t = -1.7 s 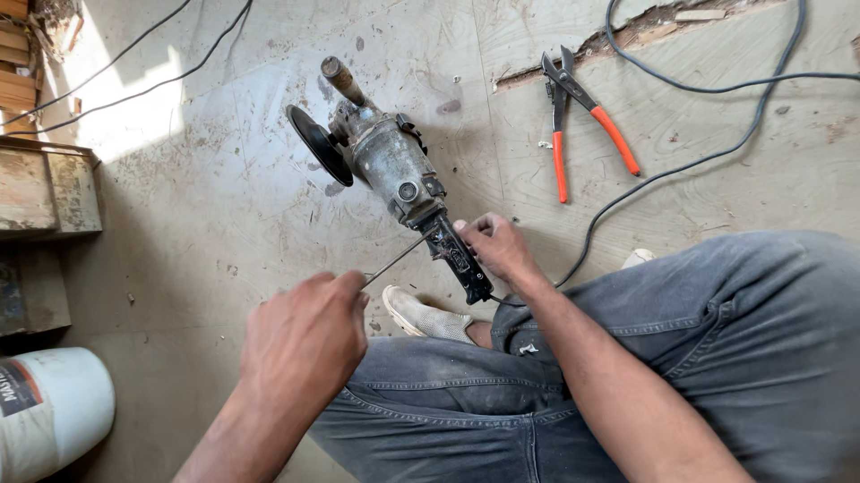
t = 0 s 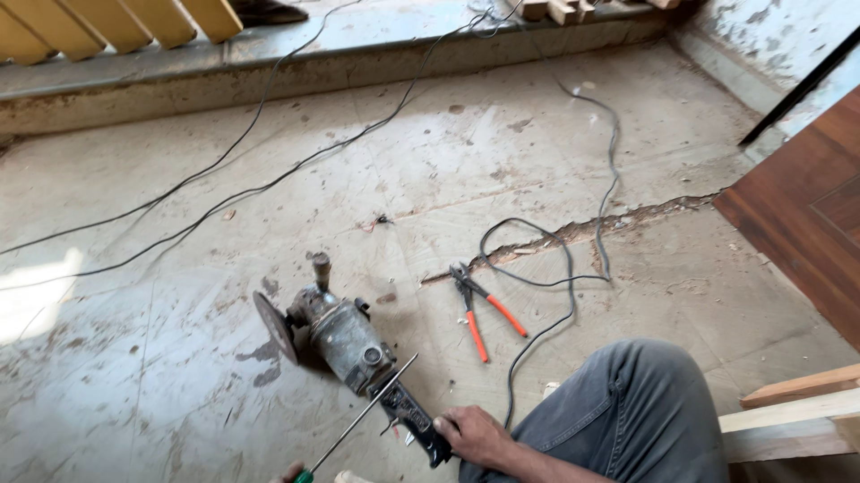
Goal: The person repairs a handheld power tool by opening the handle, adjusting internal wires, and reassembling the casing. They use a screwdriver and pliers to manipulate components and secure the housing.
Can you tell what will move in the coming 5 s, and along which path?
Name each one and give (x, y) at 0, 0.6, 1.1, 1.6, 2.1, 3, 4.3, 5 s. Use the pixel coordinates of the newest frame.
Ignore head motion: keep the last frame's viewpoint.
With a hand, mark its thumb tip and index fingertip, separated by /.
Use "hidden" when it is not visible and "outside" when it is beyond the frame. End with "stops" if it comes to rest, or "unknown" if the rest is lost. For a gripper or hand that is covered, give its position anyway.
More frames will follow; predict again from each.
green-handled screwdriver: hidden hidden (336, 451) (344, 447) (341, 452) hidden (461, 382) hidden
right hand: (435, 424)/(447, 426) (429, 398)/(432, 396) (444, 439)/(440, 430) (449, 435)/(445, 428) (448, 434)/(446, 428) (451, 426)/(448, 414) (451, 411)/(446, 398) (470, 413)/(474, 391)

